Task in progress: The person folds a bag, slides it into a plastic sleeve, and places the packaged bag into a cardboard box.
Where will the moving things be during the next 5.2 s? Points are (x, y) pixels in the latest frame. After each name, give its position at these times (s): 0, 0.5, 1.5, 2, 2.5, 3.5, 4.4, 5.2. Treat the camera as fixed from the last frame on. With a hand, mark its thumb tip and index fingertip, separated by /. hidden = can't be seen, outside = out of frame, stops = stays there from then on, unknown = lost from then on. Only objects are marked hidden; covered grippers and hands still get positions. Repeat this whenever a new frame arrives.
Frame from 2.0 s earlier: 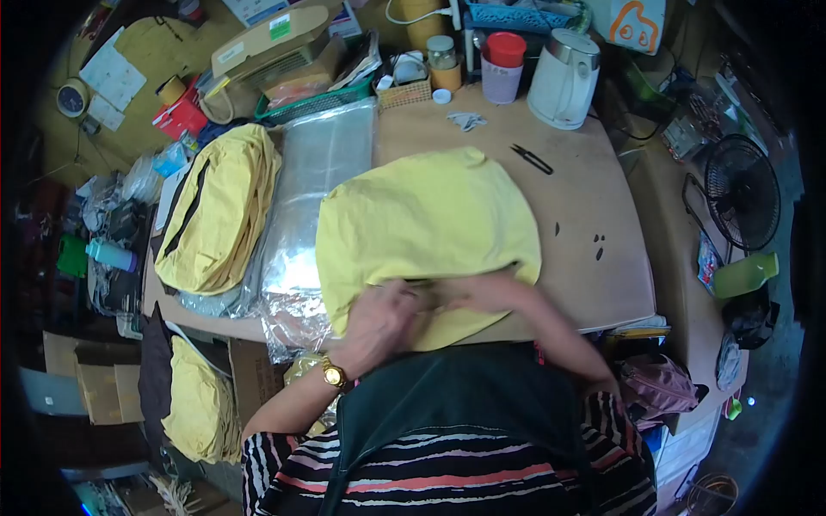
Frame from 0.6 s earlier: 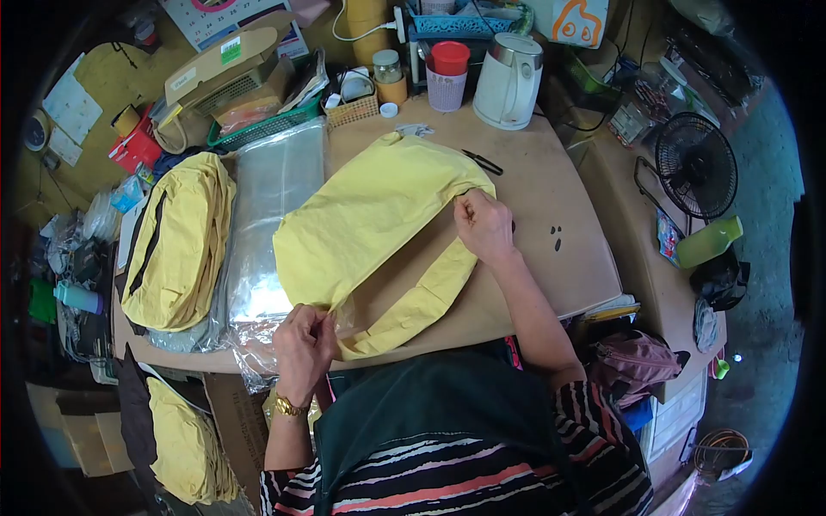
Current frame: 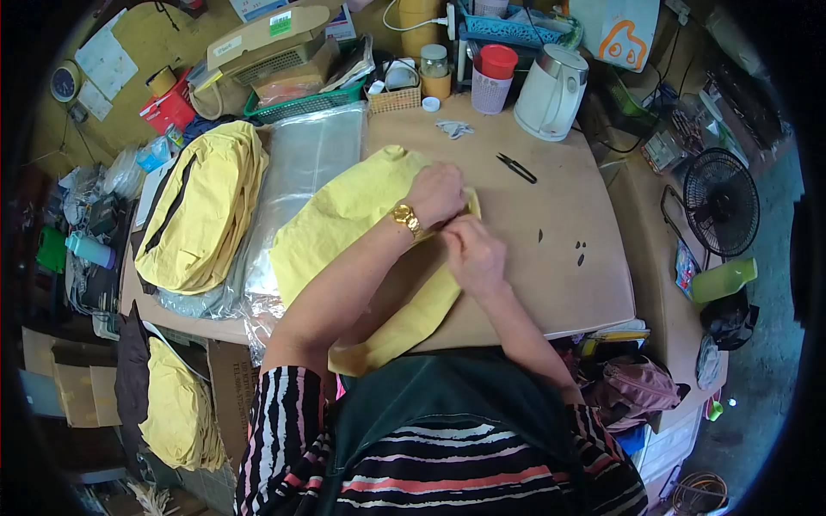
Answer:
yellow fabric shoulder bag: (346, 222) (377, 198) (361, 224) (370, 210) (353, 213) (353, 217) (347, 220) (344, 219)
left hand: (464, 193)/(452, 189) (420, 292)/(384, 285) (371, 328)/(357, 334) (323, 311)/(312, 308) (450, 250)/(432, 253) (427, 234)/(421, 226) (431, 255)/(423, 242) (421, 252)/(415, 248)
right hand: (446, 234)/(451, 234) (404, 284)/(408, 265) (434, 225)/(435, 217) (486, 186)/(496, 187) (493, 216)/(484, 235) (458, 237)/(459, 257) (450, 246)/(453, 264) (447, 247)/(452, 263)

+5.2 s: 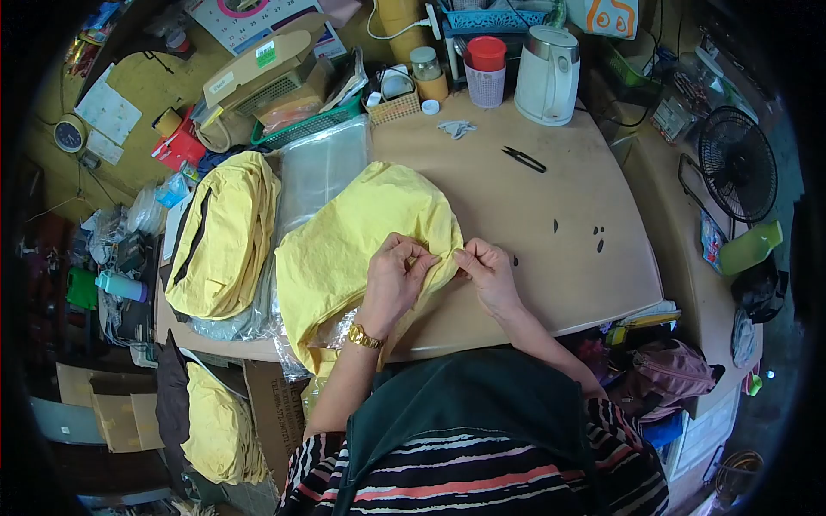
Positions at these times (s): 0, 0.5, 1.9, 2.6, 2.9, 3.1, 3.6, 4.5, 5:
yellow fabric shoulder bag: (351, 236) (352, 235) (392, 219) (362, 225) (364, 226) (362, 226) (357, 226) (352, 225) (348, 229)
left hand: (430, 259)/(423, 255) (427, 246)/(418, 249) (406, 348)/(394, 350) (426, 235)/(417, 249) (436, 238)/(426, 251) (437, 240)/(421, 245) (430, 234)/(426, 243) (416, 229)/(408, 244) (415, 234)/(408, 248)
right hand: (456, 250)/(463, 266) (453, 254)/(463, 266) (499, 190)/(485, 197) (458, 229)/(447, 240) (452, 241)/(447, 240) (452, 241)/(443, 239) (457, 237)/(462, 258) (462, 244)/(459, 264) (453, 234)/(452, 251)

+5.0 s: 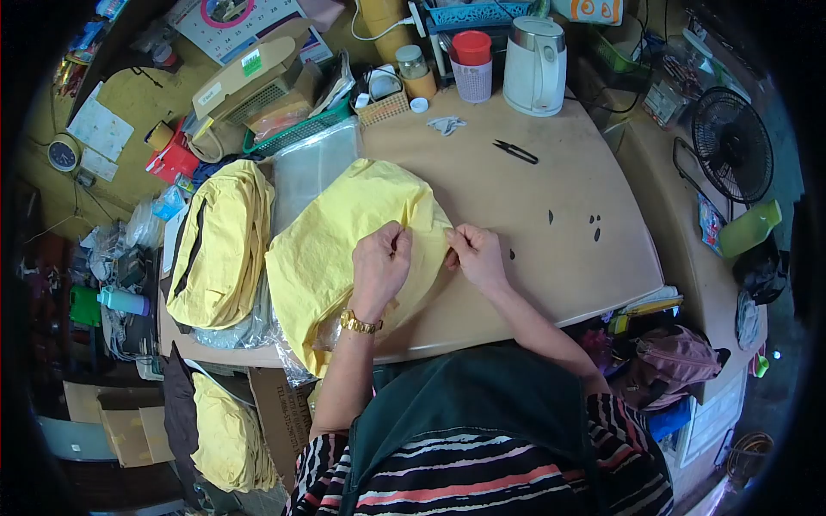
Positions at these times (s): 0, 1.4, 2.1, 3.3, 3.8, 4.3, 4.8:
yellow fabric shoulder bag: (341, 232) (358, 228) (372, 217) (377, 204) (379, 212) (376, 212) (376, 205)
left hand: (408, 233)/(402, 247) (435, 285)/(405, 281) (410, 284)/(394, 293) (407, 298)/(397, 288) (429, 296)/(413, 287) (437, 255)/(416, 272) (443, 239)/(424, 253)
right hand: (447, 231)/(447, 248) (456, 217)/(448, 225) (431, 222)/(431, 212) (448, 222)/(439, 217) (484, 188)/(473, 189) (478, 194)/(469, 194) (447, 255)/(441, 251)

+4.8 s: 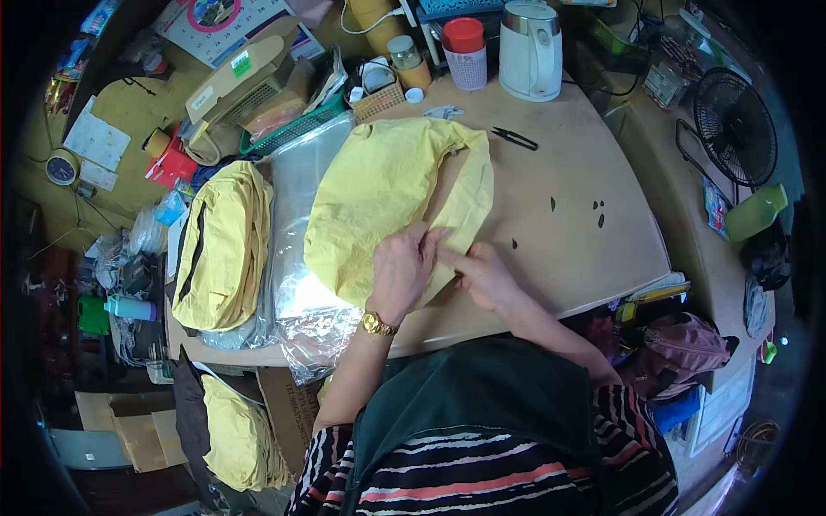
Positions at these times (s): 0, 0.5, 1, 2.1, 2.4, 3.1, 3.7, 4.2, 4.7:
yellow fabric shoulder bag: (372, 200) (381, 199) (393, 196) (393, 190) (371, 213) (447, 234) (437, 234) (435, 227) (433, 219)
left hand: (441, 231)/(422, 247) (427, 229)/(420, 240) (373, 260)/(367, 249) (422, 242)/(418, 248) (418, 302)/(409, 294) (359, 306)/(352, 298) (363, 224)/(351, 209) (319, 207)/(318, 204) (369, 286)/(361, 277)
right hand: (447, 248)/(440, 243) (443, 254)/(434, 249) (480, 231)/(471, 230) (437, 262)/(433, 251) (461, 323)/(449, 317) (556, 260)/(553, 259) (505, 168)/(507, 159) (520, 137)/(521, 136) (535, 258)/(518, 219)

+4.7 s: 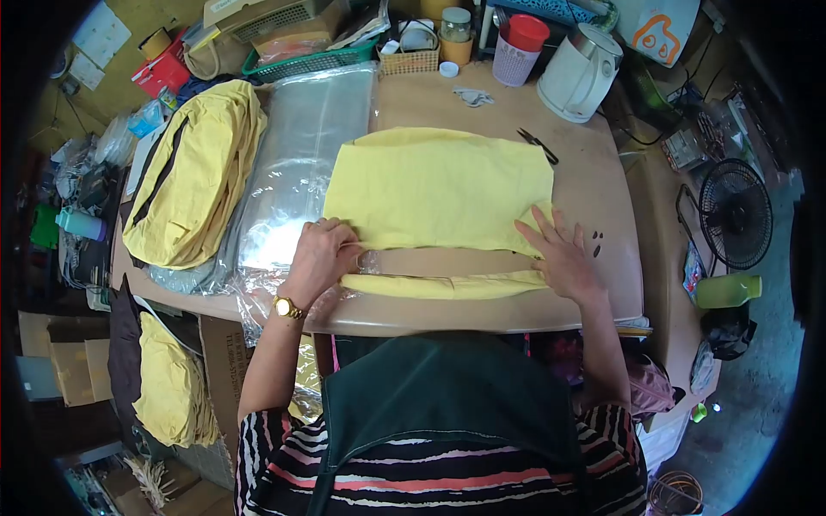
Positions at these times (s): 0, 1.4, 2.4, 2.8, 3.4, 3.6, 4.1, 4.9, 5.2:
yellow fabric shoulder bag: (441, 200) (431, 255) (466, 229) (459, 220) (451, 200) (449, 217) (446, 216) (450, 224) (487, 211)
left hand: (357, 254)/(351, 242) (375, 239)/(364, 249) (379, 179)/(381, 169) (361, 178)/(357, 187) (343, 266)/(346, 262) (338, 268)/(336, 262) (356, 245)/(350, 228) (360, 196)/(355, 201) (366, 231)/(343, 234)
right hand: (531, 269)/(527, 226) (416, 237)/(406, 227) (560, 182)/(564, 169) (543, 170)/(544, 165) (576, 253)/(574, 248) (578, 259)/(583, 253) (557, 263)/(556, 246) (525, 181)/(537, 168) (403, 186)/(411, 185)

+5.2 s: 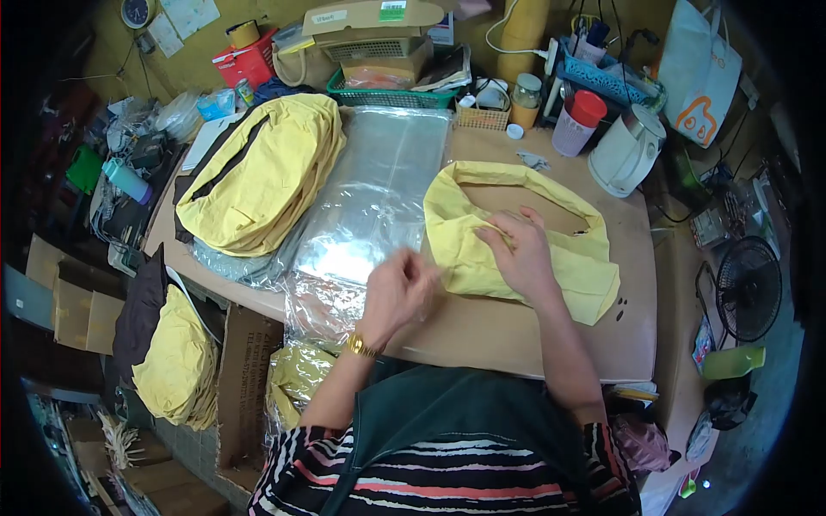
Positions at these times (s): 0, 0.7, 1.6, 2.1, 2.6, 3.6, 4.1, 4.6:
yellow fabric shoulder bag: (539, 264) (539, 280) (487, 277) (496, 277) (511, 271) (512, 253) (510, 260) (522, 296)
left hand: (439, 262)/(416, 260) (430, 290)/(435, 295) (388, 242)/(386, 251) (397, 247)/(390, 246) (570, 251)/(564, 246) (409, 291)/(386, 243) (440, 278)/(420, 243) (453, 324)/(451, 250)
right hand: (480, 230)/(484, 231) (490, 203)/(496, 216) (562, 271)/(568, 271) (577, 261)/(581, 263) (552, 296)/(573, 278) (585, 310)/(605, 292) (590, 298)/(598, 299) (591, 321)/(621, 293)

